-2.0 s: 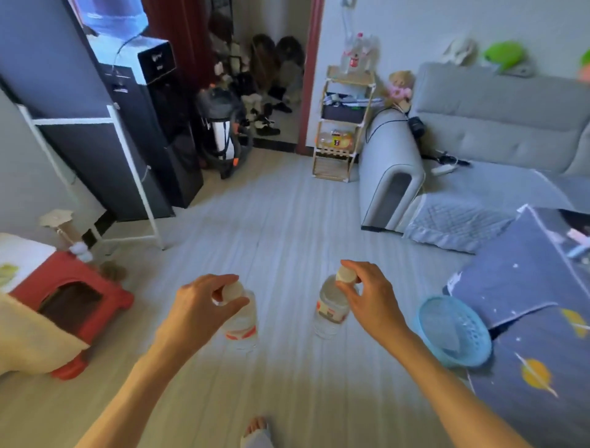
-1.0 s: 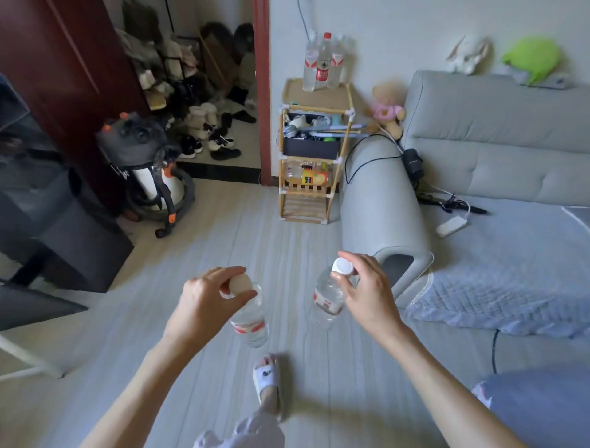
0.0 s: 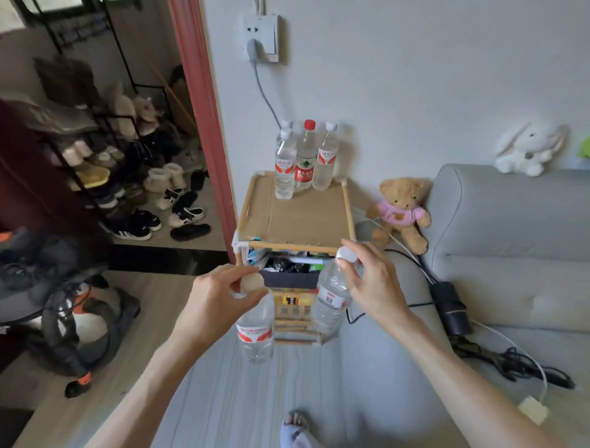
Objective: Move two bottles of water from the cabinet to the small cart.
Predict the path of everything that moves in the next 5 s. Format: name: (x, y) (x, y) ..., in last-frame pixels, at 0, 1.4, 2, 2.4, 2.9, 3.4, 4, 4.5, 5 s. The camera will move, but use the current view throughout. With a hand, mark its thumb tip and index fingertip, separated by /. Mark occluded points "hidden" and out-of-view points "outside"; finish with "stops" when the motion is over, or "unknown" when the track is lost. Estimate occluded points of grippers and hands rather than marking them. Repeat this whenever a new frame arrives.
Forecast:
clear water bottle with white cap and red-white label: (255, 323) (308, 159) stops
clear water bottle with white cap and red-white label: (333, 293) (329, 148) (332, 148) (333, 148) (332, 149) (332, 148) (331, 153) stops
left hand: (263, 294)/(258, 269) (317, 138)/(311, 135) (313, 137)/(320, 132) (311, 140)/(321, 132) (312, 143)/(321, 134) (320, 142)/(319, 133) (316, 142)/(318, 132) (314, 137)/(313, 130) (311, 137)/(313, 130)
right hand: (337, 256)/(340, 243) (332, 140)/(329, 130) (333, 142)/(331, 135) (335, 141)/(329, 131) (335, 141)/(328, 132) (333, 142)/(332, 136) (328, 149)/(337, 144) (327, 159)/(334, 143) (326, 159)/(336, 146)

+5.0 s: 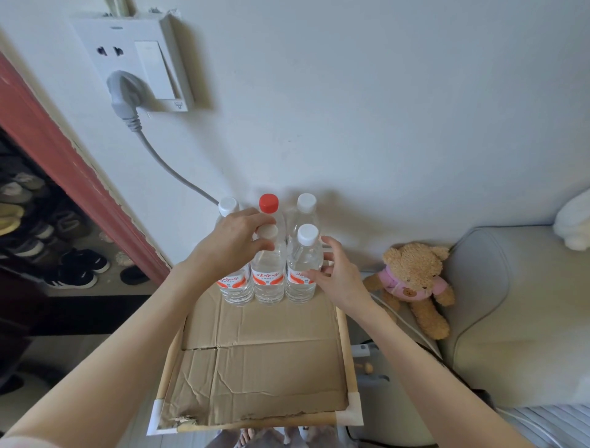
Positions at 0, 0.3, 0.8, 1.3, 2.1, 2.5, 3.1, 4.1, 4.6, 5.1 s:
left hand: (271, 240)/(274, 222) (269, 242)/(271, 222) (270, 242)/(268, 216) (262, 267)/(261, 229) outside unknown
right hand: (301, 269)/(316, 236) (299, 271)/(317, 250) (299, 272)/(315, 258) (304, 280)/(310, 264) outside/(200, 426) unknown

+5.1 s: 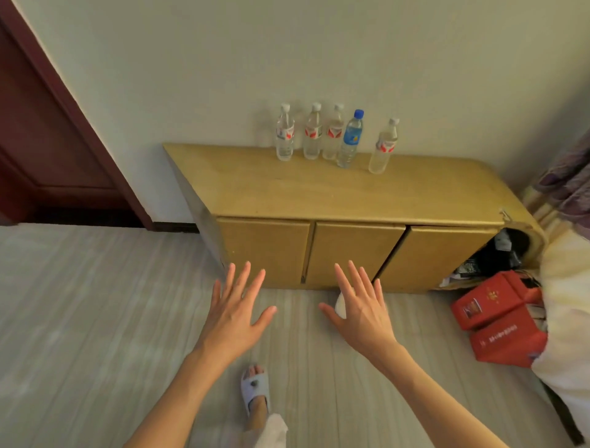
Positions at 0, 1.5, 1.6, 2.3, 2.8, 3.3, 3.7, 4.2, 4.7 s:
clear water bottle with white cap and red-white label: (285, 134) (287, 132) (285, 131) (298, 174) (349, 270) outside hidden hidden hidden
clear water bottle with white cap and red-white label: (313, 133) (312, 131) (312, 130) (331, 187) (364, 356) outside hidden hidden hidden
left hand: (273, 307)/(260, 265) (285, 113)/(289, 106) (286, 114)/(288, 107) (305, 154)/(312, 148) (350, 260)/(374, 253) outside unknown
right hand: (321, 300)/(339, 259) (315, 110)/(317, 104) (315, 111)/(317, 105) (338, 162)/(351, 156) (371, 338)/(397, 349) unknown

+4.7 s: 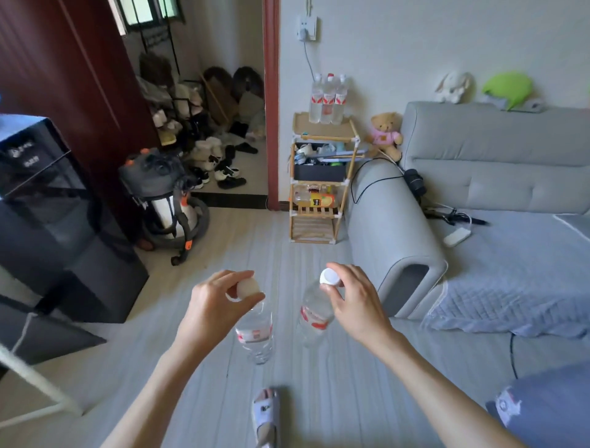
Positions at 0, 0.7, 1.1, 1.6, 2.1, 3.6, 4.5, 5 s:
clear water bottle with white cap and red-white label: (254, 326) (292, 154) (312, 108) (317, 85) (317, 84) (320, 89) (317, 106) (317, 106)
clear water bottle with white cap and red-white label: (317, 311) (324, 154) (335, 109) (332, 92) (329, 89) (332, 91) (331, 106) (331, 105)
left hand: (260, 297)/(253, 273) (297, 142)/(294, 135) (314, 102)/(312, 96) (321, 76)/(319, 73) (321, 78)/(320, 75) (321, 85)/(323, 79) (319, 110)/(314, 108) (319, 109)/(313, 109)
right hand: (324, 284)/(327, 267) (330, 137)/(333, 133) (338, 98)/(340, 96) (335, 82)/(336, 79) (329, 79)/(332, 82) (332, 85)/(333, 82) (329, 109)/(333, 109) (328, 108)/(332, 108)

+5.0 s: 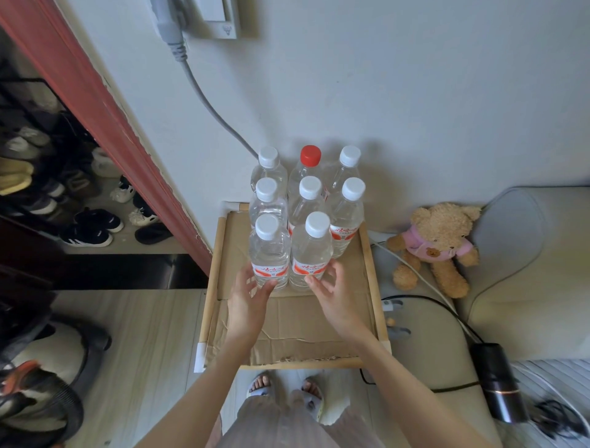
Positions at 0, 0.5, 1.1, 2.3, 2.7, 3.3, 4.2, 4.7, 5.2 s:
right hand: (304, 275)/(316, 258) (304, 276)/(316, 265) (300, 279)/(311, 265) outside unknown

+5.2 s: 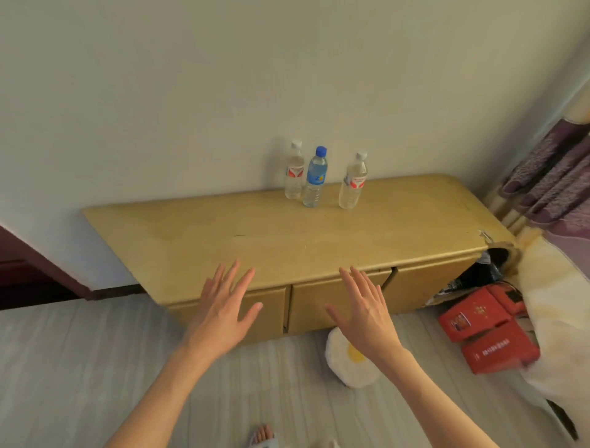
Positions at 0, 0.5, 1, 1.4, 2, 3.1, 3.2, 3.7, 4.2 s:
clear water bottle with white cap and red-white label: (294, 172) (294, 172) (297, 167) (297, 173) (314, 214) hidden hidden hidden hidden
water bottle with blue cap and blue label: (315, 176) (315, 176) (315, 174) (321, 178) (355, 235) hidden hidden hidden hidden
left hand: (261, 303)/(252, 264) (277, 184)/(276, 165) (300, 149)/(300, 138) (301, 158)/(301, 149) (320, 194)/(329, 184) unknown
right hand: (326, 302)/(342, 265) (327, 181)/(333, 172) (314, 150)/(324, 152) (327, 157)/(330, 157) (361, 216)/(373, 206) unknown

